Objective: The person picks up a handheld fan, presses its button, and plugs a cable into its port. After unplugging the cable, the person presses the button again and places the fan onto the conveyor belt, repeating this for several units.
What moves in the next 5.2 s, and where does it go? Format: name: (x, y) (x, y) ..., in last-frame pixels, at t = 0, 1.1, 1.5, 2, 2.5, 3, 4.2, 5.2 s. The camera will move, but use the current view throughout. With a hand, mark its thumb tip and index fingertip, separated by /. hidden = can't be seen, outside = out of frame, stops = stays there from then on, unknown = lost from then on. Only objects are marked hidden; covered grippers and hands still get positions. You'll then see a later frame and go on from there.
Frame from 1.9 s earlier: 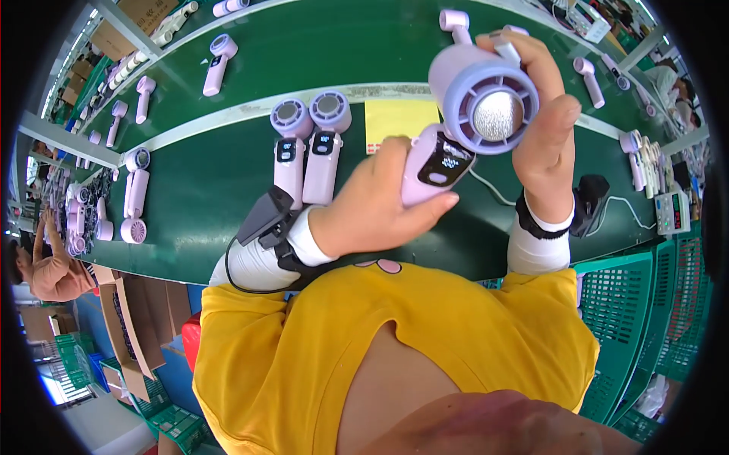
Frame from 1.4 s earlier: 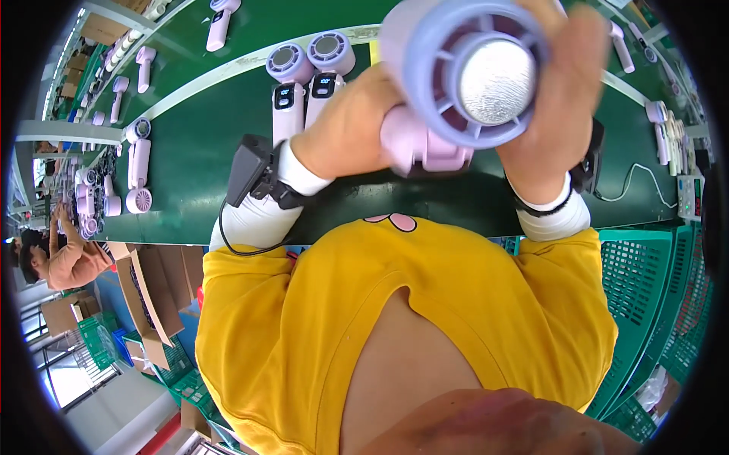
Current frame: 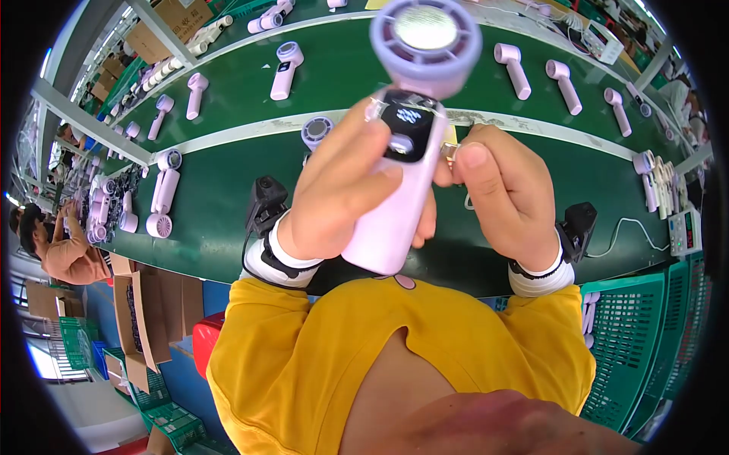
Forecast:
lilac handheld fan: (407, 136) (403, 129) (140, 219) (442, 53) (541, 84) stops
lilac handheld fan: (316, 139) (316, 139) (316, 139) (316, 139) (316, 139) (309, 163) (464, 176) (233, 130)
white charging cable: (468, 200) (442, 168) (485, 184) (575, 171) (569, 170) (525, 168) (505, 206) (484, 193)
left hand: (380, 152)/(409, 94) (393, 169)/(394, 86) (201, 395)/(148, 313) (450, 64)/(443, 60) (414, 92)/(403, 85) (313, 178)/(295, 180) (461, 229)/(457, 169) (258, 184)/(289, 109)
right hand: (465, 159)/(454, 167) (460, 149)/(467, 171) (524, 116)/(513, 138) (704, 224)/(674, 223) (703, 239)/(678, 238) (667, 165)/(629, 162) (601, 133)/(544, 78) (514, 159)/(498, 146)

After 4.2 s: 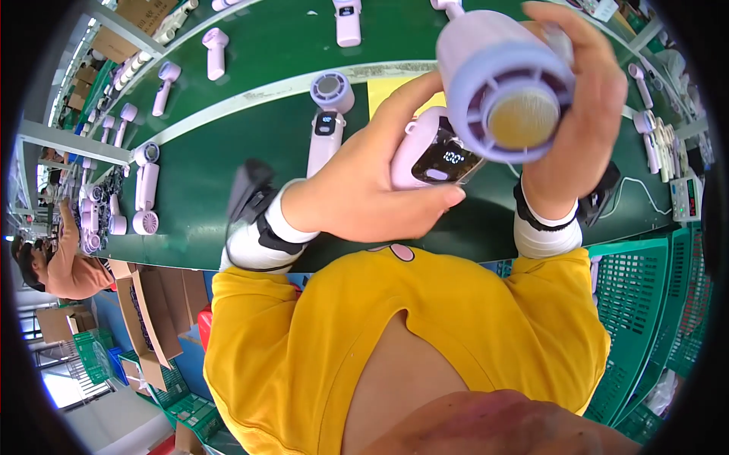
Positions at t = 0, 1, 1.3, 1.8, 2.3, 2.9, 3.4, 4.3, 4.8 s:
lilac handheld fan: (461, 134) (63, 156) (53, 130) (277, 10) (351, 41) (156, 311) (418, 8) (425, 8) (425, 8)
lilac handheld fan: (327, 125) (327, 125) (327, 125) (327, 125) (327, 125) (327, 125) (327, 125) (386, 115) (426, 171)
white charging cable: (513, 169) (488, 156) (452, 125) (468, 156) (435, 86) (540, 110) (598, 139) (470, 141) (421, 67)
left hand: (460, 197)/(450, 125) (190, 181)/(227, 77) (377, 136)/(417, 80) (413, 145)/(420, 69) (396, 119)/(366, 31) (220, 287)/(160, 279) (432, 30)/(421, 23) (394, 165)/(362, 143) (427, 189)/(432, 127)
right hand: (625, 89)/(552, 19) (525, 113)/(502, 97) (463, 130)/(454, 138) (452, 102)/(461, 127) (451, 98)/(447, 104) (629, 83)/(603, 69) unknown

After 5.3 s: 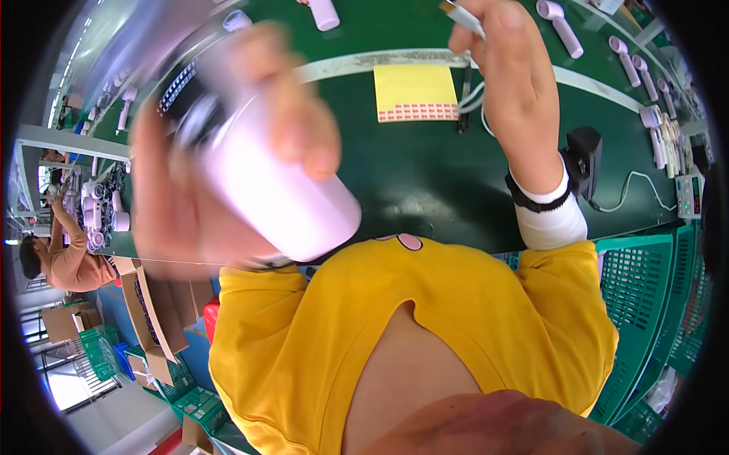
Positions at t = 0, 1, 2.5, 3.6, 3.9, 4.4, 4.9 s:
lilac handheld fan: (216, 125) hidden (383, 63) outside outside outside outside
lilac handheld fan: (237, 22) (237, 22) (237, 22) (237, 22) (237, 22) outside (211, 43)
white charging cable: (472, 100) (469, 146) (467, 139) (590, 107) (593, 106) (571, 98) (543, 92)
left hand: (136, 149)/(257, 73) (302, 58)/(393, 58) (415, 108)/(417, 35) (368, 4)/outside (413, 9)/(403, 2) (319, 23)/(305, 26) (264, 46)/(257, 58)
right hand: (510, 17)/(466, 13) (468, 72)/(458, 81) (451, 72)/(453, 99) unknown

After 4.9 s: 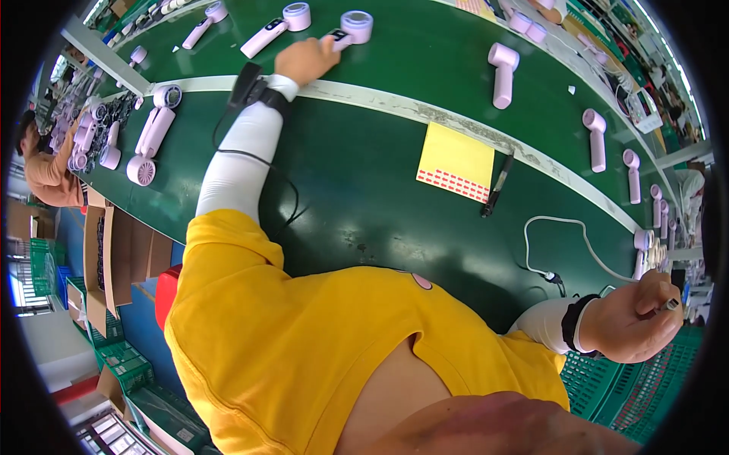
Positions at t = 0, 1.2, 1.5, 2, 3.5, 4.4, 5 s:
lilac handheld fan: (338, 39) (404, 238) (420, 253) (444, 268) (451, 228) (450, 227) (426, 206)
lilac handheld fan: (273, 31) (372, 207) (373, 212) (352, 215) (402, 217) (401, 217) (379, 192)
white charging cable: (575, 222) (504, 231) (508, 238) (512, 235) (508, 227) (509, 229) (504, 220)
left hand: (331, 45)/(317, 53) (370, 231)/(368, 203) (363, 232)/(356, 194) (336, 234)/(337, 220) (399, 243)/(410, 201) (398, 245)/(411, 199) (388, 217)/(383, 182)
right hand: (665, 324)/(663, 291) (391, 225)/(385, 204) (410, 231)/(407, 202) (430, 257)/(418, 224) (448, 235)/(448, 194) (447, 233)/(445, 192) (423, 209)/(420, 179)

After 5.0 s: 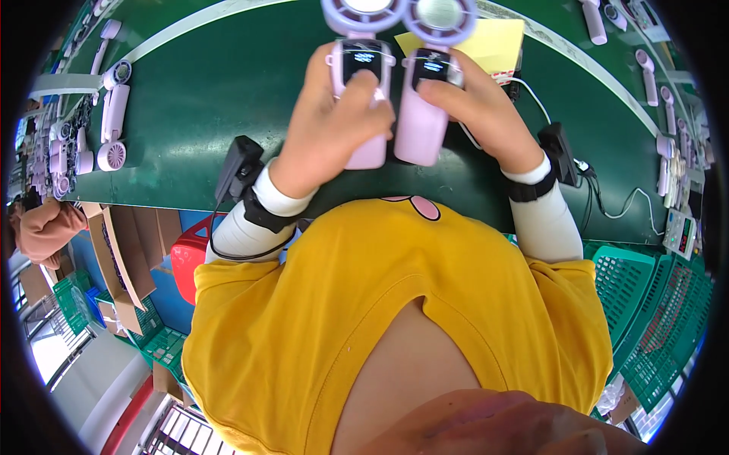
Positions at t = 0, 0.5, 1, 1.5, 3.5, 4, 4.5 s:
lilac handheld fan: (429, 74) (348, 51) (351, 46) stops
lilac handheld fan: (362, 68) (297, 59) (303, 57) stops
lilac handheld fan: (132, 11) (132, 11) (132, 11) outside (157, 66) (173, 61) (192, 57)
white charging cable: (532, 94) (547, 127) (529, 86) (524, 83) hidden (516, 84) (512, 83)
left hand: (383, 101)/(369, 63) (309, 59)/(297, 54) (228, 1)/(219, 5) outside (222, 71)/(205, 29) (223, 78)/(203, 26) (231, 77)/(210, 25)
right hand: (426, 86)/(415, 56) (342, 58)/(360, 46) (399, 117)/(391, 104) (402, 150)/(388, 139) unknown

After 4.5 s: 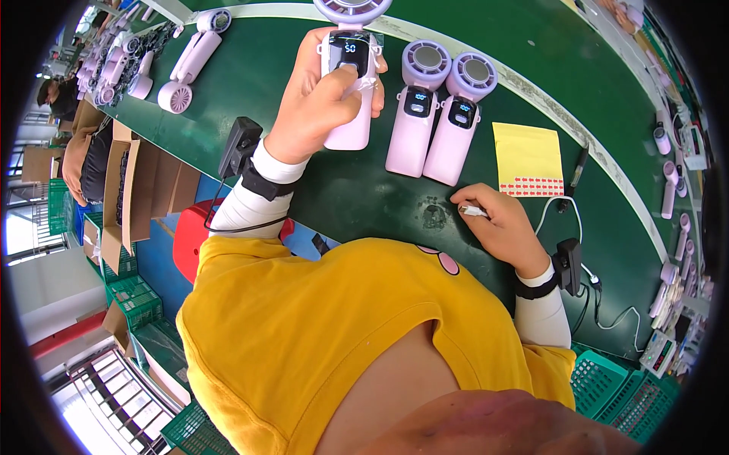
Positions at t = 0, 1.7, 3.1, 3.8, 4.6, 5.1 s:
lilac handheld fan: (347, 61) (365, 70) (383, 83) stops
lilac handheld fan: hidden hidden outside (377, 50) (447, 103) (453, 113)
left hand: (356, 95)/(357, 34) (367, 96)/(372, 55) outside (395, 82)/(399, 50) (454, 146)/(453, 99) (453, 155)/(453, 109)
right hand: (465, 213)/(459, 202) (464, 216)/(458, 203) (470, 216)/(461, 202) (461, 210)/(457, 198) (462, 213)/(456, 202) (478, 183)/(473, 172)

